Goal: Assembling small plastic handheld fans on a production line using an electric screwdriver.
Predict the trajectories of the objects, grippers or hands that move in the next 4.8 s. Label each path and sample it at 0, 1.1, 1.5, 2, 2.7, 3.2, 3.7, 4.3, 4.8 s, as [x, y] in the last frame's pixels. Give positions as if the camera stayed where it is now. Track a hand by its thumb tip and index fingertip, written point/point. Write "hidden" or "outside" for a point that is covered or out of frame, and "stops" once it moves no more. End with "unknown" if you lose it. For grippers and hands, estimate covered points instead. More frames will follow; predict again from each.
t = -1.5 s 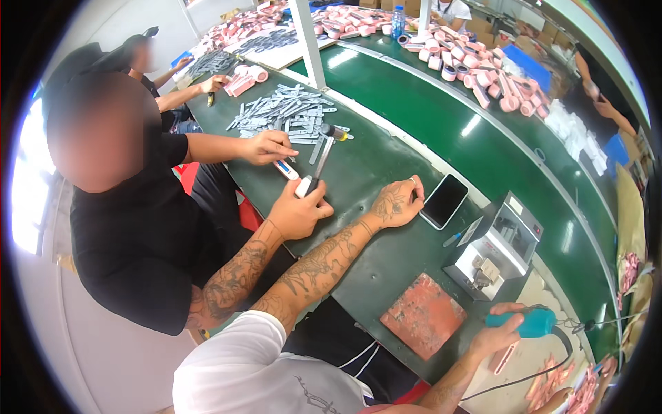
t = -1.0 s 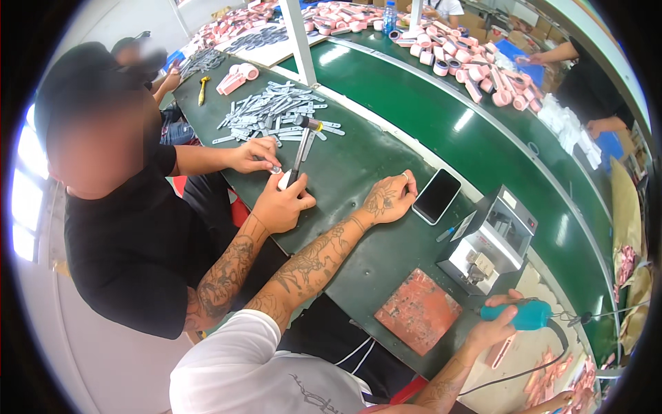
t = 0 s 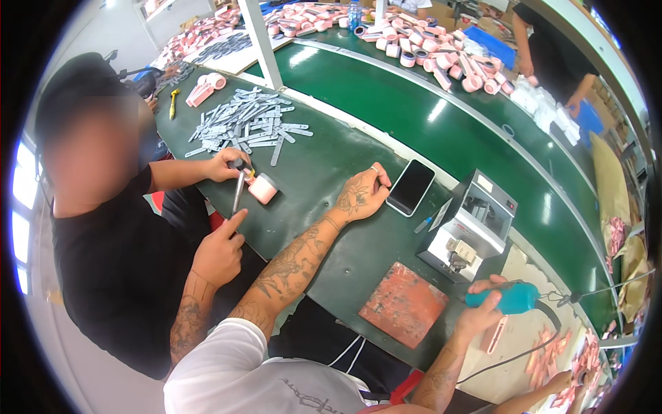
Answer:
left hand: [384, 189]/[381, 185] [382, 186]/[382, 182] [384, 185]/[383, 182] [385, 183]/[384, 179] [395, 179]/[388, 185] stops

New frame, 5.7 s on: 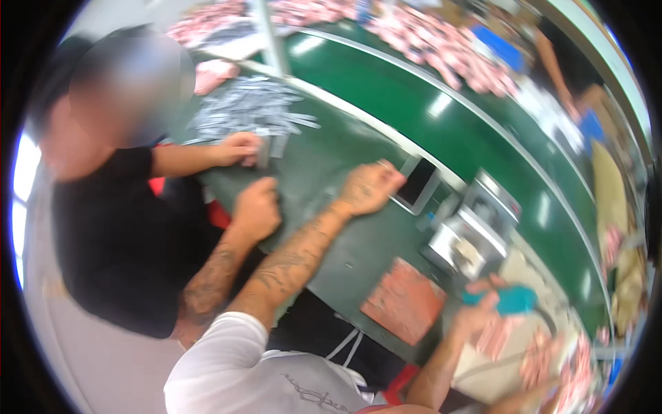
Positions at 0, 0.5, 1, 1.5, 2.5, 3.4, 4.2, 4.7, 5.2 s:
teal electric screwdriver: [505, 300] [499, 285] [486, 372] [504, 362] [504, 332] [504, 331] [510, 252] [510, 298] [511, 298]
pink handheld fan: [486, 334] [486, 334] [491, 310] [463, 315] [437, 312] [432, 310] [435, 311] stops
left hand: [397, 178]/[389, 176] [412, 174]/[406, 173] [495, 322]/[485, 300] [442, 313]/[449, 301] [430, 319]/[435, 304] [429, 317]/[426, 304] [428, 318]/[433, 300] [429, 313]/[440, 292] [432, 315]/[437, 301]
right hand: [493, 293]/[491, 276] [482, 280]/[485, 269] [476, 366]/[484, 348] [505, 369]/[493, 331] [501, 343]/[486, 297] [496, 341]/[482, 294] [495, 238]/[485, 235] [499, 296]/[485, 276] [485, 295]/[477, 285]

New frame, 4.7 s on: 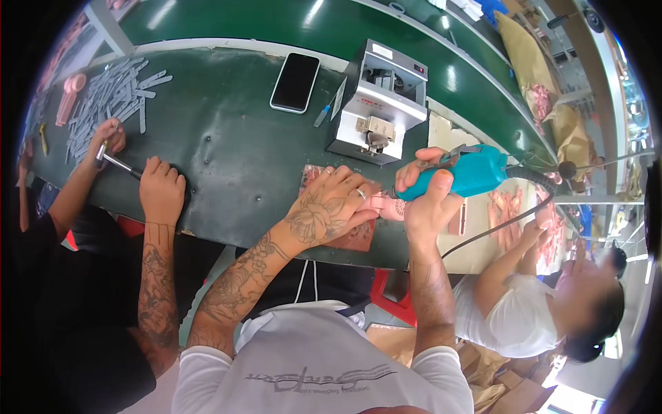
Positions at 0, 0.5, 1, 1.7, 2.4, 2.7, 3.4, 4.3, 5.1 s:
teal electric screwdriver: [460, 174] [460, 173] [469, 145] [458, 121] [464, 198] [451, 199] [479, 257] [468, 299] [472, 257]
pink handheld fan: [383, 206] [382, 207] [382, 212] [388, 206] [384, 202] [377, 203] [311, 158] [137, 166] [137, 166]
pink handheld fan: [458, 215] [458, 215] [458, 215] [458, 215] [458, 215] [458, 215] [458, 215] [454, 196] [397, 216]
left hand: [374, 215]/[376, 188] [377, 216]/[377, 199] [379, 212]/[378, 190] [371, 210]/[376, 192] [364, 205]/[378, 188] [360, 204]/[375, 187] [289, 172]/[297, 153] [466, 200]/[446, 177] [377, 216]/[379, 201]
right hand: [447, 175]/[420, 156] [428, 177]/[414, 168] [471, 134]/[444, 114] [443, 112]/[422, 103] [456, 206]/[429, 171] [437, 204]/[417, 183] [494, 271]/[460, 232] [457, 317]/[437, 276] [479, 272]/[443, 235]

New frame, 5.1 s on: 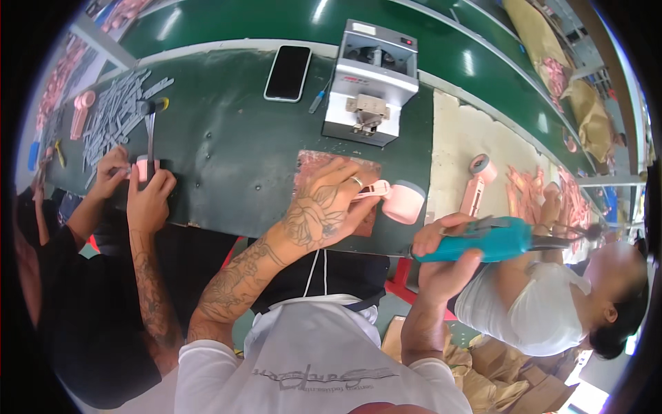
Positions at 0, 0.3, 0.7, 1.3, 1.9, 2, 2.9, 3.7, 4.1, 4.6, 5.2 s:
teal electric screwdriver: [478, 240] [481, 125] [423, 83] [446, 141] [439, 134] [447, 117] [451, 170] [454, 194] [485, 282] [459, 288] [481, 224]
pink handheld fan: [391, 198] [376, 192] [368, 190] [372, 185] [370, 186] [369, 184] [360, 185] [352, 207] [214, 107] [177, 104] [177, 104]
pink handheld fan: [477, 183] [477, 183] [477, 183] [477, 183] [477, 183] [477, 183] [477, 183] [477, 183] [477, 183] [474, 181] [382, 196]
left hand: [373, 200]/[374, 184] [361, 188]/[362, 177] [365, 185]/[366, 180] [362, 186]/[365, 175] [362, 184]/[361, 176] [361, 185]/[360, 175] [360, 183]/[364, 174] [354, 207]/[356, 195] [222, 133]/[218, 119] [483, 204]/[467, 177] [363, 202]/[363, 184]
right hand: [485, 257]/[445, 216] [480, 119]/[433, 93] [396, 78]/[388, 82] [416, 136]/[403, 128] [411, 127]/[400, 129] [418, 105]/[404, 105] [428, 172]/[412, 143] [425, 194]/[414, 178] [475, 301]/[447, 251] [442, 307]/[427, 261] [487, 242]/[440, 196]

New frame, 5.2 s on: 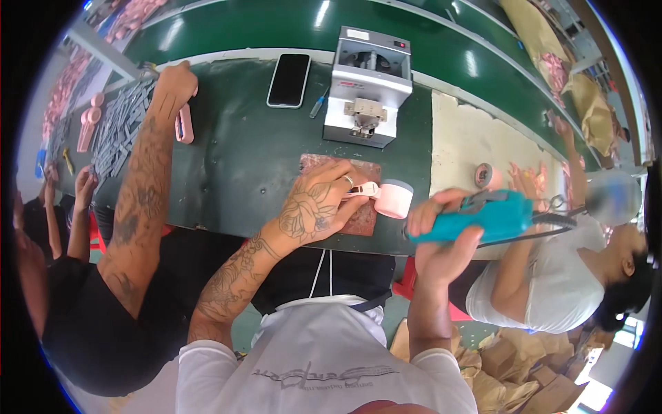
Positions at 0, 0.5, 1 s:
teal electric screwdriver: [476, 218] [418, 76] [439, 119]
pink handheld fan: [382, 196] [365, 185] [371, 182]
left hand: [363, 202]/[363, 185] [362, 184]/[366, 172] [363, 182]/[368, 171]
right hand: [481, 235]/[435, 193] [395, 68]/[382, 73] [411, 110]/[397, 107]

